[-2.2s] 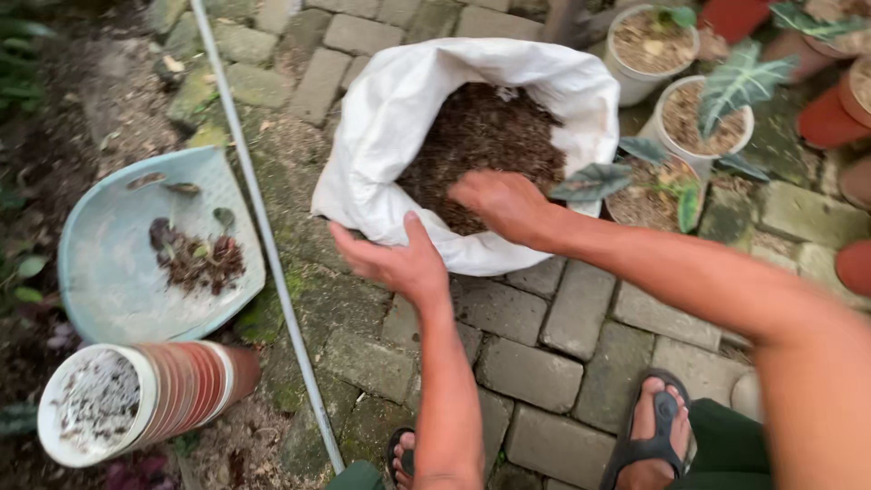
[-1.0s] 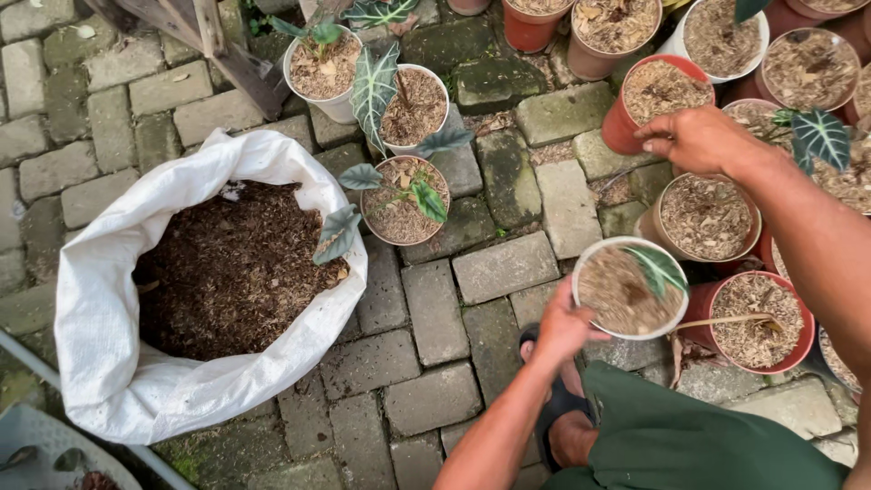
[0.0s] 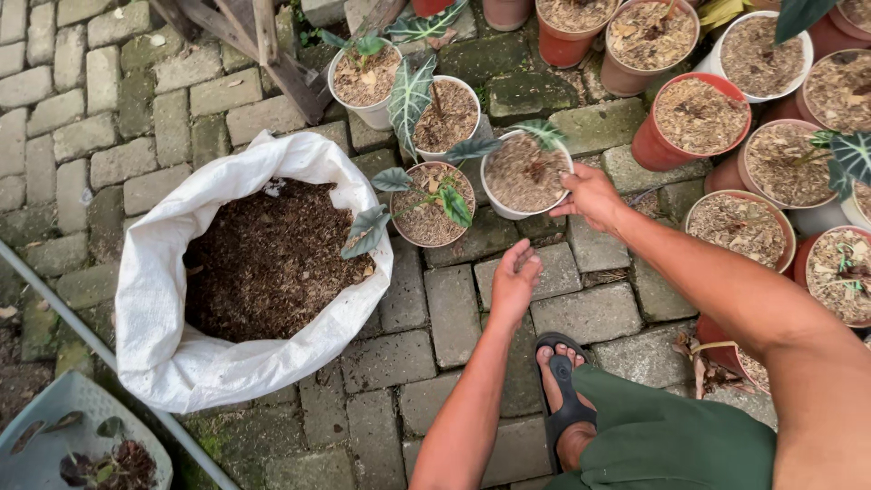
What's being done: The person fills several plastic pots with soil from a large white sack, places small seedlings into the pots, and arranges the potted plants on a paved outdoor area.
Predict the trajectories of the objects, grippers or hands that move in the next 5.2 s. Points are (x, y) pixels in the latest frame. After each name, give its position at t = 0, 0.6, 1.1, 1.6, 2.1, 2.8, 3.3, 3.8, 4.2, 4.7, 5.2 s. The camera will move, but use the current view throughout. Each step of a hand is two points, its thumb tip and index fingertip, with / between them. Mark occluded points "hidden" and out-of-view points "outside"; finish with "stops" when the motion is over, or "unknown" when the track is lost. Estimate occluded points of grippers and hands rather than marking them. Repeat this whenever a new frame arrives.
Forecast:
red pot with long withered stem: (738, 357) (738, 357) (738, 357) (758, 361) (613, 197) (606, 189) stops
black pot with tiny dark seedling: outside outside outside outside outside outside (752, 325) (722, 277) (517, 266) (436, 292) (243, 447)
white plastic pot with drainage holes: (855, 208) (855, 208) (855, 208) (855, 208) (855, 208) (855, 208) (855, 208) outside (797, 163) (625, 90) (254, 215)
soil root ball with wilted seedling: hidden outside outside outside outside outside outside outside (811, 158) (649, 79) (244, 214)
left hand: (535, 258)/(527, 241) (600, 272)/(598, 251) (618, 317)/(626, 297) (599, 316)/(605, 300) (557, 252)/(542, 227) (627, 319)/(633, 295) (666, 335)/(669, 276) (570, 310)/(564, 254) (447, 310)/(434, 263) (443, 305)/(425, 263) (339, 297)/(346, 290)
right hand: (556, 168)/(543, 165) (595, 181)/(597, 160) (700, 347)/(707, 333) (758, 404)/(759, 385) (643, 217)/(652, 192) outside (771, 362)/(757, 341) outside unknown

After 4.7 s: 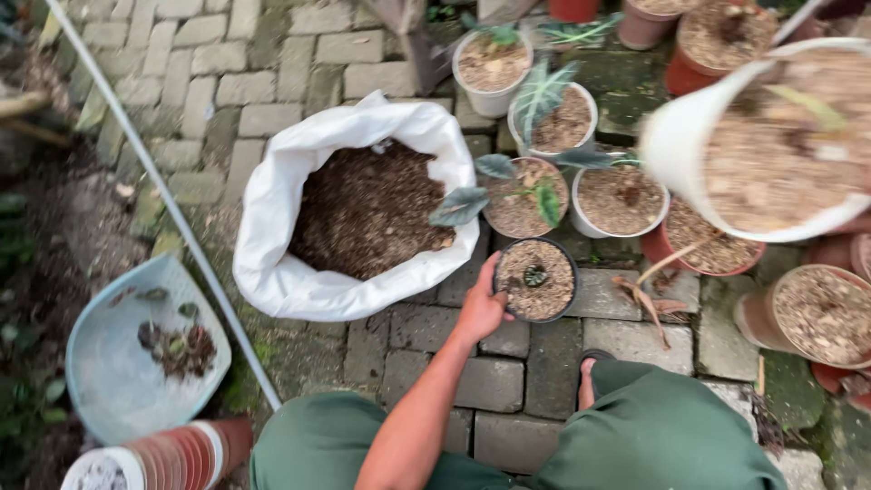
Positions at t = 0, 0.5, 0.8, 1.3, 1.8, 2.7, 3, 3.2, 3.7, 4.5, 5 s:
black pot with tiny dark seedling: (533, 280) (446, 320) stops
white plastic pot with drainage holes: (762, 143) (368, 170) (356, 216) (351, 216) (358, 209) (371, 216) (336, 221) (323, 238) (308, 253) (322, 240) (368, 230)
soil root ball with wilted seedling: (792, 139) (352, 173) (357, 200) hidden hidden hidden (390, 208) (361, 191) (358, 208) (337, 214) (337, 214)
left hand: (504, 297)/(497, 253) (416, 261)/(421, 257) (314, 267)/(302, 236) (354, 259)/(252, 243) (367, 252)/(262, 231) (382, 255)/(270, 235) (338, 256)/(244, 261) (305, 256)/(242, 274) (285, 270)/(238, 286) (308, 267)/(238, 269) (266, 278)/(305, 248)
right hand: (815, 177)/(800, 168) (394, 140)/(390, 141) (395, 187)/(385, 187) (385, 202)/(352, 205) (389, 195)/(359, 194) (394, 207)/(365, 204) (429, 178)/(375, 174) (392, 169)/(416, 145) (379, 218)/(400, 157) (354, 203)/(360, 198) (380, 202)/(374, 211)

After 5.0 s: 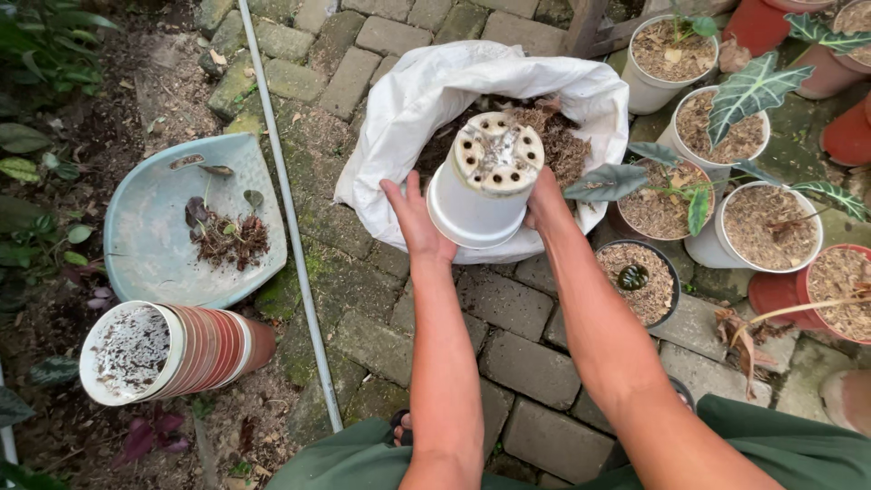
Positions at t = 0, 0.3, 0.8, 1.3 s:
white plastic pot with drainage holes: (486, 178) (487, 169) (487, 164) (498, 143)
left hand: (382, 186)/(416, 174) (433, 182)/(416, 145) (491, 193)/(444, 180) (480, 188)/(460, 178)
right hand: (516, 153)/(500, 161) (536, 127)/(527, 153) (544, 116)/(538, 140) (560, 107)/(557, 121)

